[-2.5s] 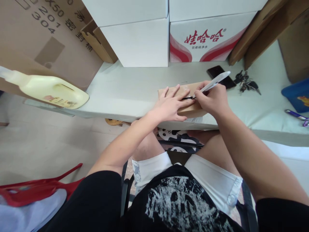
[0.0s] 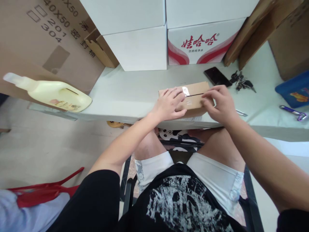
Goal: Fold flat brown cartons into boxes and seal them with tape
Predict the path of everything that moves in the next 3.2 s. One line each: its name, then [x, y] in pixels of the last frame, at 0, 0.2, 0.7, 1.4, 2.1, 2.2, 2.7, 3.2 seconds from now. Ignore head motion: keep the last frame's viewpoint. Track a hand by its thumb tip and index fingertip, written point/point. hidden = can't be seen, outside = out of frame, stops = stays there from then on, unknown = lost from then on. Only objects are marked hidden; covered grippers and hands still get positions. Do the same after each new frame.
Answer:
left hand: [184, 110]/[184, 100] [183, 114]/[188, 101] [184, 113]/[188, 97] [186, 110]/[187, 95] [165, 103]/[159, 99] [164, 101]/[159, 99] [165, 99]/[170, 107] [169, 106]/[169, 107]
right hand: [204, 100]/[201, 98] [199, 102]/[195, 102] [201, 100]/[195, 99] [199, 104]/[197, 99] [201, 106]/[204, 103] [201, 107]/[204, 104] [204, 122]/[201, 117] [199, 120]/[196, 113]

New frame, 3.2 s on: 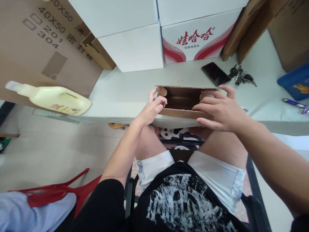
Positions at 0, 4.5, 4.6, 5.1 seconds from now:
small brown carton: [186, 103] [203, 112] [209, 110] [297, 98]
left hand: [164, 106]/[166, 106] [154, 109]/[157, 112] [155, 108]/[155, 111] [191, 99]/[187, 97]
right hand: [195, 118]/[193, 111] [200, 141]/[198, 139] [207, 137]/[202, 135] [240, 128]/[236, 123]

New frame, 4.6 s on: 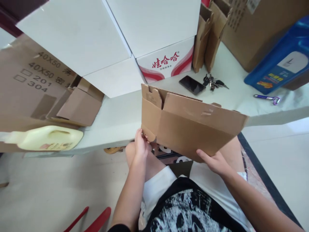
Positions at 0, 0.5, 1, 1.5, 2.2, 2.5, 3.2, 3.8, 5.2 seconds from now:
small brown carton: [188, 124] [259, 98] [258, 28] [223, 26] [225, 32] stops
small brown carton: [76, 107] [76, 107] [76, 107] [76, 107] [76, 107] [76, 107] [79, 109] [86, 110] [163, 107]
left hand: [144, 128]/[145, 131] [174, 114]/[171, 112] [236, 85]/[236, 79] [226, 75]/[225, 75] [176, 104]/[177, 103] [142, 116]/[143, 113] [77, 113]/[69, 111] [78, 111]/[74, 115] [153, 115]/[151, 115]
right hand: [196, 148]/[194, 146] [225, 132]/[221, 127] [237, 66]/[230, 65] [217, 60]/[221, 46] [199, 84]/[199, 74] [157, 119]/[153, 112] [145, 130]/[143, 126] [145, 130]/[143, 127] [180, 112]/[182, 104]

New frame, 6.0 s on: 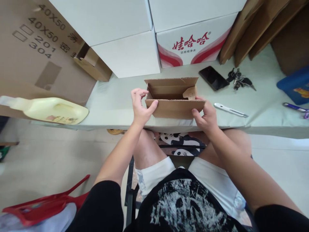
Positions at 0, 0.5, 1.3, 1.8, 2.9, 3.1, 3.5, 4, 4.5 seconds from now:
small brown carton: [174, 99] [173, 100] [172, 101] [172, 101] [171, 103] [171, 102] [173, 106] [179, 117] [181, 114]
left hand: [157, 102]/[148, 93] [157, 102]/[156, 97] [157, 101]/[150, 90] [153, 92]/[152, 93] [157, 117]/[155, 97] [157, 115]/[155, 95] [156, 110]/[153, 95] [157, 100]/[160, 106] [165, 112]/[157, 94]
right hand: [191, 110]/[190, 103] [191, 111]/[190, 104] [192, 97]/[191, 76] [188, 94]/[188, 96] [189, 94]/[188, 95] [189, 94]/[188, 94] [194, 95]/[189, 95] [196, 103]/[193, 104] unknown

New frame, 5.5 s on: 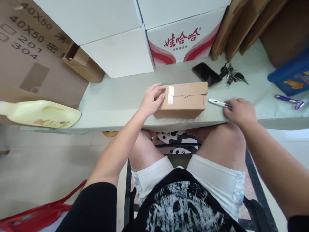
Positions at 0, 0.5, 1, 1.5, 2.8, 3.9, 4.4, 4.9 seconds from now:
small brown carton: [181, 100] [184, 102] [181, 106] [180, 106] [180, 106] [180, 106] [181, 104] [184, 104]
white utility knife: [224, 104] [261, 72] [199, 81] [193, 86] [193, 87] [198, 86] [210, 81] [230, 94]
left hand: [164, 95]/[166, 90] [173, 104]/[167, 96] [176, 106]/[176, 95] stops
right hand: [224, 108]/[226, 107] [228, 81]/[241, 76] [184, 89]/[185, 91] [181, 89]/[182, 96] [182, 93]/[183, 97] [186, 94]/[188, 96] [193, 86]/[195, 87] [226, 101]/[231, 97]

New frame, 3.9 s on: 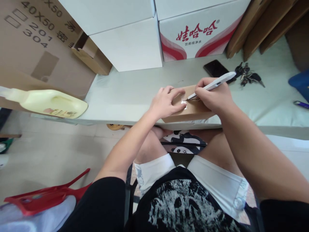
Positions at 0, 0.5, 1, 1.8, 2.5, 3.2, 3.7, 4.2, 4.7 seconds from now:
small brown carton: [188, 105] [189, 104] [193, 103] [192, 102] [192, 104] [194, 104] [194, 107] [194, 108] [193, 110]
white utility knife: [212, 85] [227, 81] [244, 96] [250, 109] stops
left hand: [184, 105]/[184, 93] [184, 105]/[184, 93] [183, 104]/[184, 93] [177, 97]/[179, 90] [167, 101]/[165, 92] [170, 106]/[158, 109] [180, 114]/[163, 79] [175, 110]/[170, 84] [180, 112]/[171, 84]
right hand: [196, 93]/[198, 95] [205, 85]/[207, 87] [238, 103]/[244, 100] [201, 100]/[199, 97] [203, 106]/[205, 101] [200, 115]/[204, 108] [203, 118]/[204, 112] [206, 115]/[208, 115] [198, 115]/[205, 116]

